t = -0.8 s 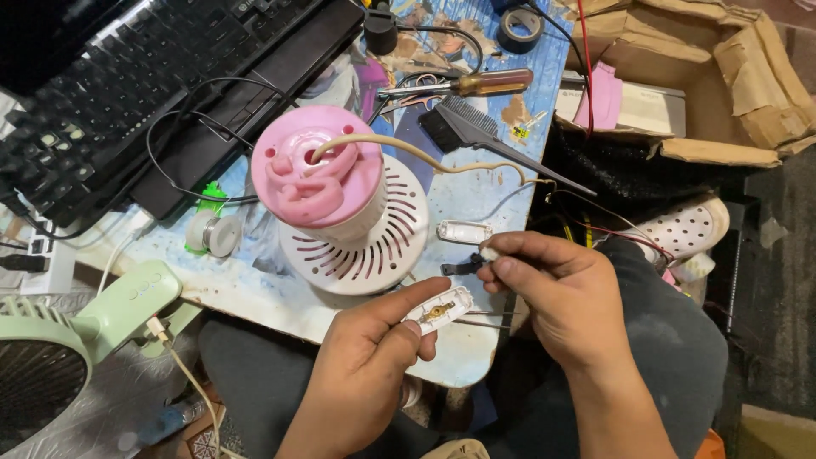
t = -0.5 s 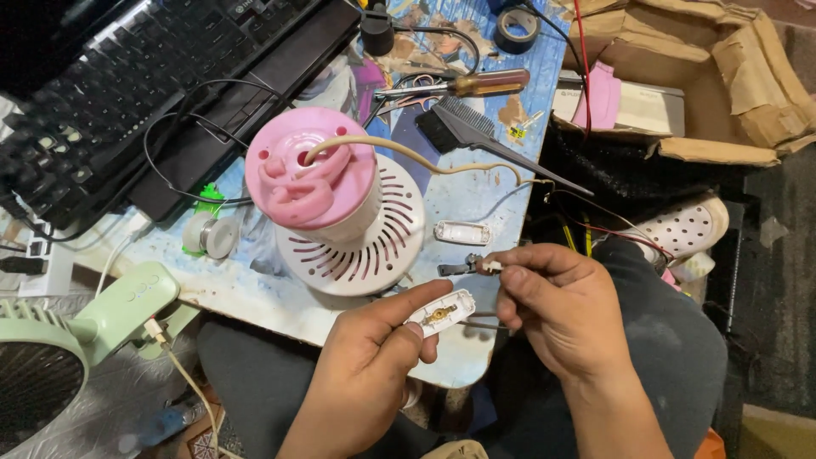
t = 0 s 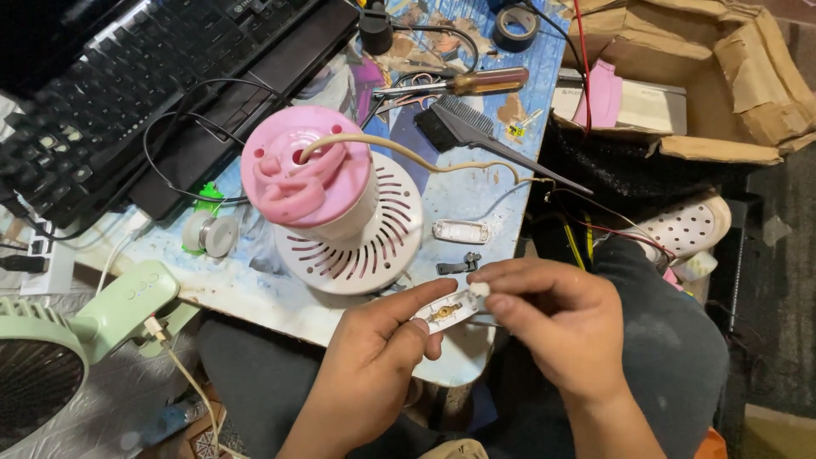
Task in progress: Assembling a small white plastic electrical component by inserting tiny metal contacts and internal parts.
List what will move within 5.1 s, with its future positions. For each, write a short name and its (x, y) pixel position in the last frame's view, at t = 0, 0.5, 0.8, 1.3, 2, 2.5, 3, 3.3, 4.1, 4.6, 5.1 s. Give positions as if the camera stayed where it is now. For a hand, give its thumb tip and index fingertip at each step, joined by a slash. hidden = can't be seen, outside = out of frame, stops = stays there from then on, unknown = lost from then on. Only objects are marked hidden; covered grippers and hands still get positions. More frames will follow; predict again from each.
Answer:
white plastic switch housing with brass contact: (445, 311) (438, 317) (438, 318) (438, 320) (457, 306) (467, 301) (472, 307) (462, 313) (459, 320) (461, 325) (463, 317)
small white switch button: (479, 291) (448, 313) (446, 316) (447, 319) hidden hidden hidden hidden hidden hidden hidden
left hand: (416, 329)/(455, 289) (421, 333)/(470, 293) (420, 331)/(473, 296) (421, 329)/(471, 295) (446, 324)/(459, 283) (449, 321)/(470, 284) (464, 329)/(482, 290) (464, 327)/(463, 303) (429, 323)/(443, 312) (420, 324)/(447, 301) (427, 316)/(452, 291)
right hand: (490, 303)/(497, 293) (462, 322)/(462, 312) (460, 322)/(457, 318) (466, 325)/(458, 322) (466, 319)/(472, 318) (472, 311)/(496, 282) (478, 311)/(492, 296) (471, 323)/(491, 311) (472, 322)/(473, 310) (480, 342)/(463, 312) (483, 329)/(464, 304)

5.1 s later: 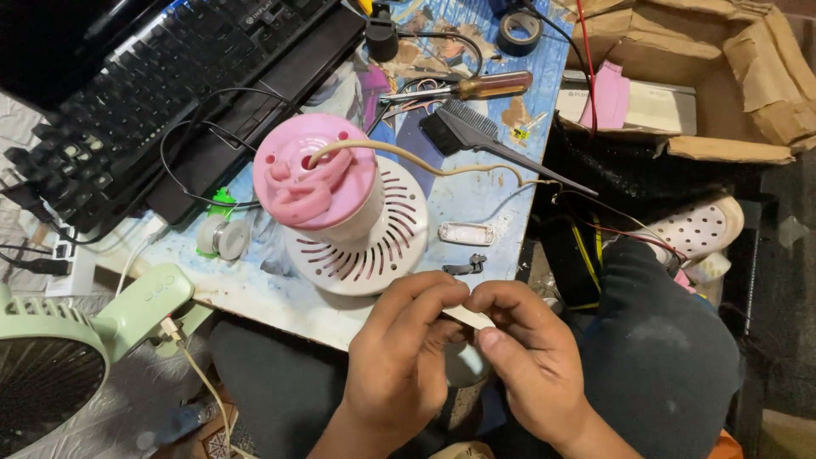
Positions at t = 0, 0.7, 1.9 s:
white plastic switch housing with brass contact: (468, 316) (477, 309) (492, 313)
left hand: (433, 316)/(457, 290) (451, 305)/(464, 289) (473, 309)/(484, 288)
right hand: (487, 328)/(469, 304) (494, 318)/(482, 293) (512, 324)/(483, 295)

